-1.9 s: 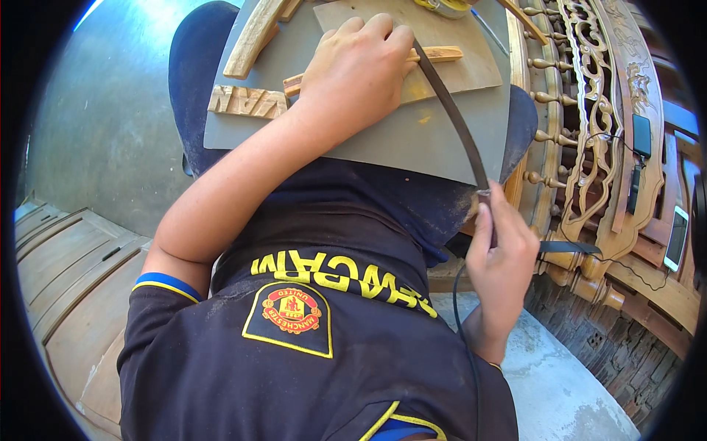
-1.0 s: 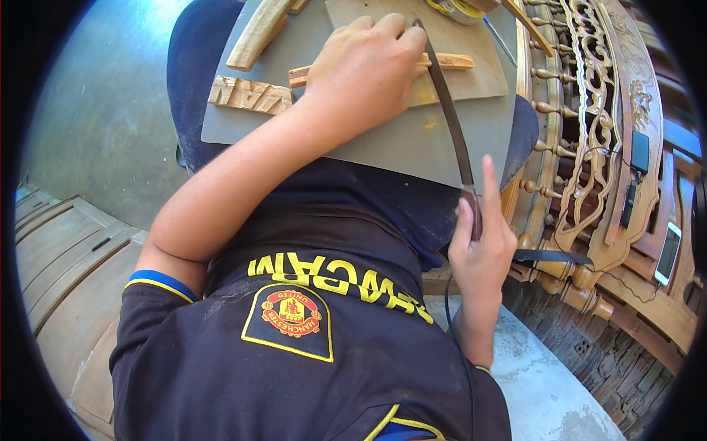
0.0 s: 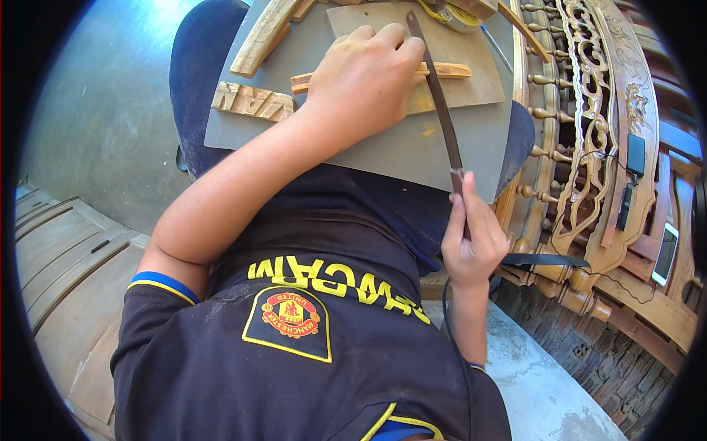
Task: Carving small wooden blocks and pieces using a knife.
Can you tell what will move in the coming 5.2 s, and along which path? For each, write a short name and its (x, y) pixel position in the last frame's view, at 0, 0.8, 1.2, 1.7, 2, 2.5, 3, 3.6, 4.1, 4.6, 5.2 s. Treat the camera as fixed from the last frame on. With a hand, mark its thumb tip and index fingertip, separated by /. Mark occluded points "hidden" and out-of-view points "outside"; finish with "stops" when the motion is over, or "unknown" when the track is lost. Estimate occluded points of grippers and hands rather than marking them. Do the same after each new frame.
hand saw blade with brown handle: (449, 130) (437, 96) (448, 134) (436, 129) (441, 132) (441, 140) (440, 145) (424, 104) (428, 106) (430, 110) (445, 152)
thin light wooden stick: (421, 69) (423, 82) (425, 77) (401, 57) (403, 56) (399, 56) (393, 52) stops
left hand: (413, 75)/(405, 63) (415, 86)/(407, 75) (416, 84)/(408, 74) (400, 62)/(388, 51) (400, 62)/(387, 51) (397, 59)/(384, 51) (399, 58)/(391, 46) (392, 57)/(383, 53) (396, 57)/(388, 53) (392, 57)/(384, 53) (391, 58)/(384, 53)
right hand: (459, 193)/(469, 162) (447, 153)/(455, 133) (457, 204)/(466, 185) (450, 202)/(458, 181) (457, 204)/(463, 184) (455, 210)/(464, 190) (450, 209)/(459, 187) (435, 174)/(440, 154) (436, 177)/(445, 148) (440, 180)/(448, 152) (454, 215)/(463, 195)

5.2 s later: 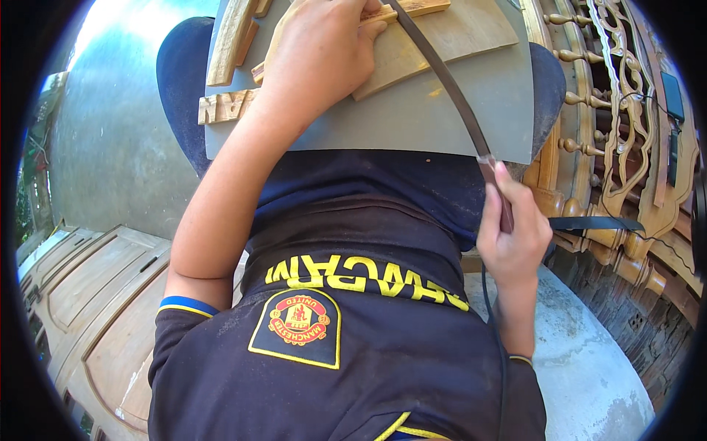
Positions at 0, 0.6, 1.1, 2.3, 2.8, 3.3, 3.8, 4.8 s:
hand saw blade with brown handle: (464, 110) (435, 69) (474, 84) (461, 96) (460, 106) (447, 89) (458, 73) (426, 46)
thin light wooden stick: (373, 14) (370, 14) (366, 9) (384, 20) (372, 16) (394, 21) (397, 16) (394, 21)
left hand: (373, 21)/(363, 16) (372, 19)/(361, 16) (370, 13)/(360, 10) (384, 22)/(370, 19) (379, 24)/(363, 21) (380, 31)/(370, 23) (393, 30)/(380, 19) (389, 32)/(376, 22)
right hand: (487, 183)/(492, 158) (468, 148)/(469, 118) (512, 157)/(515, 134) (490, 173)/(492, 157) (488, 187)/(491, 167) (482, 169)/(485, 149) (492, 150)/(498, 140) (466, 119)/(469, 104)

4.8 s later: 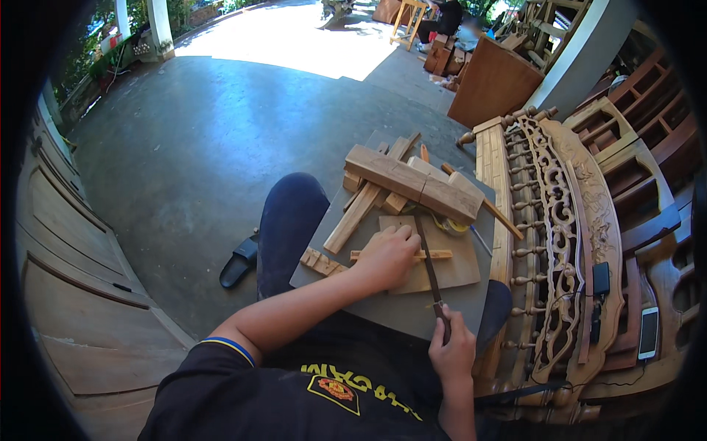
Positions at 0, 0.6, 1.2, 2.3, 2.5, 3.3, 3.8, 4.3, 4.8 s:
hand saw blade with brown handle: (432, 276) (438, 302) (431, 268) (435, 281) (437, 287) (438, 298) (437, 302) (429, 270) (431, 277)
thin light wooden stick: (420, 255) (419, 250) (417, 250) (418, 249) (418, 247) (410, 242) stops
left hand: (415, 260)/(411, 252) (413, 255)/(410, 248) (415, 256)/(413, 247) (416, 253)/(412, 245) (414, 253)/(410, 244) (412, 247)/(407, 237) stops
right hand: (441, 321)/(445, 312) (446, 343)/(450, 331) (440, 318)/(443, 304) (445, 327)/(448, 315) (445, 334)/(448, 323) (445, 346)/(449, 331) (441, 344)/(447, 327) (434, 320)/(440, 303) (436, 324)/(439, 311)

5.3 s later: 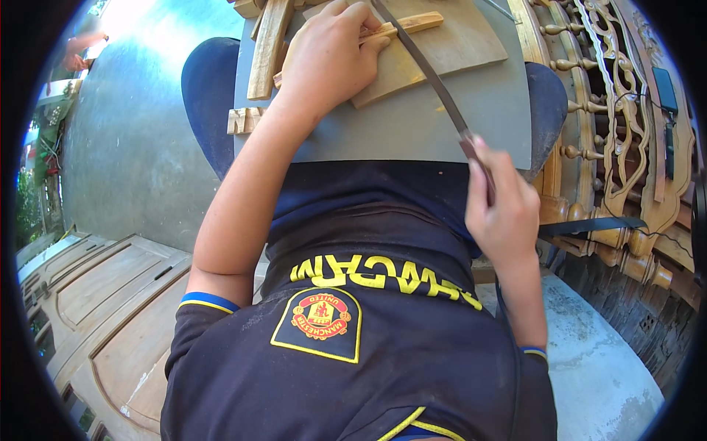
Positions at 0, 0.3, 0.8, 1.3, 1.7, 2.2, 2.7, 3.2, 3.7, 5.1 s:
hand saw blade with brown handle: (444, 95) (423, 60) (443, 97) (442, 91) (439, 83) (416, 50) (428, 76) (431, 81) (410, 47) (428, 66)
thin light wooden stick: (373, 34) (375, 32) (373, 34) (372, 30) (369, 31) (371, 30) (370, 31) (372, 30) (372, 30) (386, 47)
left hand: (381, 37)/(367, 30) (384, 35)/(370, 28) (379, 37)/(365, 35) (376, 34)/(362, 31) (373, 30)/(360, 28) (378, 33)/(365, 28) (375, 33)/(362, 27) (378, 35)/(362, 29) (377, 32)/(361, 24) (391, 56)/(379, 42)
right hand: (470, 164)/(471, 141) (457, 131)/(457, 107) (468, 164)/(471, 138) (471, 162)/(474, 136) (475, 151)/(476, 126) (446, 107)/(445, 85) (459, 146)/(461, 128) (463, 146)/(462, 125) (445, 107)/(445, 82) (468, 141)/(473, 120)

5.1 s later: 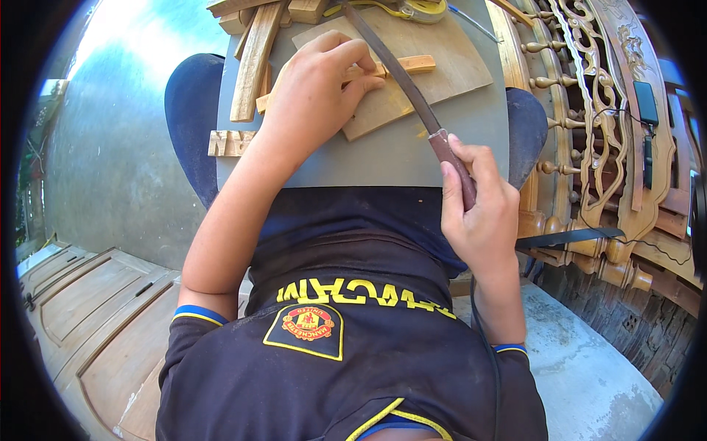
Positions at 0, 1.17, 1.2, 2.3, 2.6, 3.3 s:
hand saw blade with brown handle: (412, 92) (416, 110) (423, 122) (405, 93) (404, 78) (425, 133)
left hand: (375, 79)/(364, 65) (373, 69)/(362, 57) (374, 69)/(363, 57) (369, 65)/(358, 52) (374, 67)/(364, 55) (367, 74)/(357, 63)
right hand: (448, 165)/(454, 146) (446, 183)/(444, 150) (451, 195)/(451, 163) (437, 165)/(434, 143) (442, 152)/(442, 128) (452, 200)/(454, 183)

